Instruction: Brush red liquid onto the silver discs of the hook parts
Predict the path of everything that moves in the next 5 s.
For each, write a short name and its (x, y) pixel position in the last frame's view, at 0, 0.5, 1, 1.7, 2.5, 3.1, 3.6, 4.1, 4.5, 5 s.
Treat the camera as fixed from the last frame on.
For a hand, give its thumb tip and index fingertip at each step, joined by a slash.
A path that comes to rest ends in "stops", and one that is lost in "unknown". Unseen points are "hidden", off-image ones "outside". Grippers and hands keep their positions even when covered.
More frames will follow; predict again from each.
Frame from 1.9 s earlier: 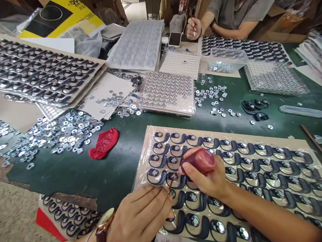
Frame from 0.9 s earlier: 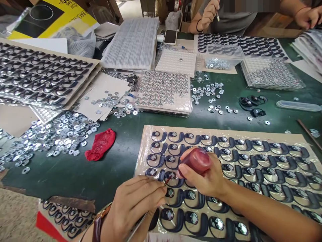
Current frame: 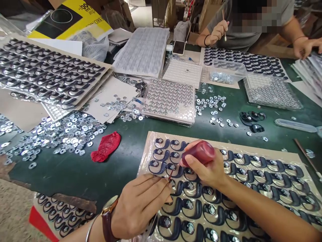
red squeeze bottle: (198, 154) (192, 156) (192, 153) (195, 151) (193, 155) (203, 136) (195, 140) (194, 139) (197, 139) (198, 138)
thin metal-handled brush: (169, 180) (169, 176) (170, 176) (170, 175) (152, 179) (168, 173) (174, 160) stops
left hand: (165, 202)/(173, 191) (166, 199)/(175, 188) (166, 198)/(175, 188) (167, 195)/(175, 185) (160, 177)/(169, 174) (160, 186)/(172, 180) (172, 176)/(180, 168) stops
right hand: (185, 158)/(187, 152) (179, 162)/(180, 154) (180, 157)/(181, 152) (182, 154)/(183, 153) (181, 159)/(181, 155) (192, 143)/(192, 141) (185, 144)/(185, 140) (183, 142)/(184, 141) (186, 141)/(186, 140) (187, 139)/(187, 145)

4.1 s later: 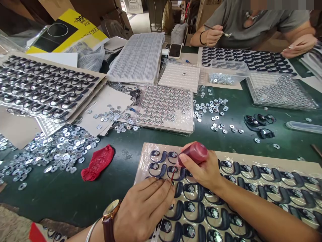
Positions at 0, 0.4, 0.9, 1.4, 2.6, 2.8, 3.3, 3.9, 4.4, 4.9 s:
red squeeze bottle: (193, 154) (196, 154) (197, 153) (196, 155) (192, 146) (192, 145) (194, 142) stops
thin metal-handled brush: (172, 180) (171, 179) (171, 180) (155, 196) (171, 167) (171, 166) (172, 166) (171, 165) (159, 176) (152, 165)
left hand: (169, 204)/(178, 191) (169, 203)/(177, 192) (168, 202)/(177, 190) (162, 190)/(174, 184) (169, 184)/(177, 174) (170, 183)/(177, 174) (169, 182)/(179, 174) (170, 181)/(179, 173) (164, 173)/(175, 167) (163, 163)/(170, 160)
right hand: (181, 158)/(182, 155) (183, 156)/(184, 154) (184, 155)/(185, 161) (183, 159)/(183, 160) (179, 150)/(182, 144) (178, 148)/(181, 143) (182, 146)/(184, 140) (183, 143)/(185, 144) (185, 143)/(185, 147) (184, 144)/(185, 147)

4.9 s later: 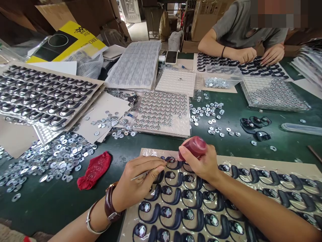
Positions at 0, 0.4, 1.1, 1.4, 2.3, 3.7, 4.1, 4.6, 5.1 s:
red squeeze bottle: (193, 147) (192, 148) (190, 152) (198, 144) outside outside outside outside outside
thin metal-handled brush: (148, 172) (148, 167) (147, 166) (149, 169) outside outside outside outside outside
left hand: (160, 169)/(167, 166) (160, 166)/(166, 164) (159, 165)/(165, 163) (161, 168)/(167, 165) outside outside outside outside outside
right hand: (181, 149)/(182, 153) (180, 152)/(181, 151) (177, 157)/(179, 152) (185, 148)/(187, 148) outside outside outside outside outside

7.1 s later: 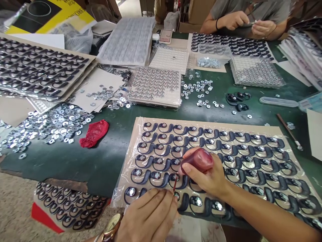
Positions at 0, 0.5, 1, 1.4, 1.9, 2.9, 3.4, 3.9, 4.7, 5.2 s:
red squeeze bottle: (197, 161) (199, 163) (197, 160) (198, 160) (197, 163) (203, 138) (194, 144) (193, 143) (195, 140) (197, 140)
thin metal-handled brush: (174, 190) (173, 191) (173, 190) (172, 188) (153, 206) (171, 172) (174, 167) (174, 165) stops
left hand: (171, 216)/(179, 205) (171, 218)/(179, 205) (171, 218)/(179, 205) (168, 209)/(177, 202) (162, 196)/(174, 193) (167, 194)/(176, 184) (172, 187)/(180, 177) (170, 186)/(180, 178) (171, 186)/(181, 178) (174, 182)/(179, 176)
right hand: (183, 167)/(185, 159) (184, 168)/(185, 160) (184, 165)/(185, 159) (186, 165)/(186, 164) (184, 168)/(184, 164) (191, 147)/(191, 141) (183, 149)/(183, 143) (182, 148)/(182, 143) (185, 144)/(185, 142) (185, 143)/(185, 144)

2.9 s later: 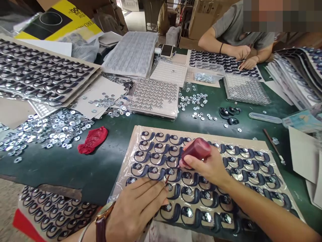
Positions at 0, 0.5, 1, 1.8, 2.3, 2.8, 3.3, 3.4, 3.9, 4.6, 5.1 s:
red squeeze bottle: (196, 151) (188, 156) (187, 155) (190, 153) (191, 153) (191, 154) (189, 160) (189, 161) (198, 137) (189, 145) (189, 145)
thin metal-handled brush: (166, 183) (169, 177) (169, 176) (169, 176) (170, 175) (168, 175) (149, 176) (149, 177) (167, 172) (171, 162) (172, 161)
left hand: (161, 204)/(170, 195) (166, 197)/(174, 188) (164, 196)/(174, 188) (165, 196)/(174, 189) (168, 193)/(173, 187) (162, 187)/(172, 182) (160, 176)/(167, 172) (160, 176)/(168, 173) (161, 187)/(172, 178) (169, 181)/(176, 175) (171, 181)/(177, 174)
right hand: (185, 159)/(185, 154) (178, 161)/(178, 155) (177, 159)/(177, 154) (180, 156)/(180, 153) (180, 155)/(180, 155) (179, 157)/(180, 156) (176, 166)/(180, 160) (174, 169)/(178, 159) (188, 139)/(188, 141) (177, 149)/(179, 145) (179, 146)/(181, 143)

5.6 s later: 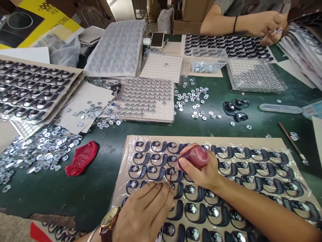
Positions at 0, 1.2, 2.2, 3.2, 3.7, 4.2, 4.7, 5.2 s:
red squeeze bottle: (194, 158) (191, 160) (192, 156) (190, 145) (193, 142) stops
thin metal-handled brush: (170, 183) (149, 200) (144, 190) (171, 169) (171, 168) (171, 167) (171, 167) (157, 188)
left hand: (169, 210)/(177, 197) (158, 192)/(170, 186) (156, 187)/(166, 181) (164, 189)/(177, 179) (165, 190)/(176, 179) (163, 191)/(176, 179) (162, 188)/(176, 178) (159, 184)/(173, 174)
right hand: (180, 160)/(181, 156) (177, 165)/(179, 162) (179, 161)/(179, 159) (178, 150)/(179, 147) (181, 145)/(182, 146) (182, 145)/(182, 148) (182, 145)/(183, 149) (182, 146)/(184, 152)

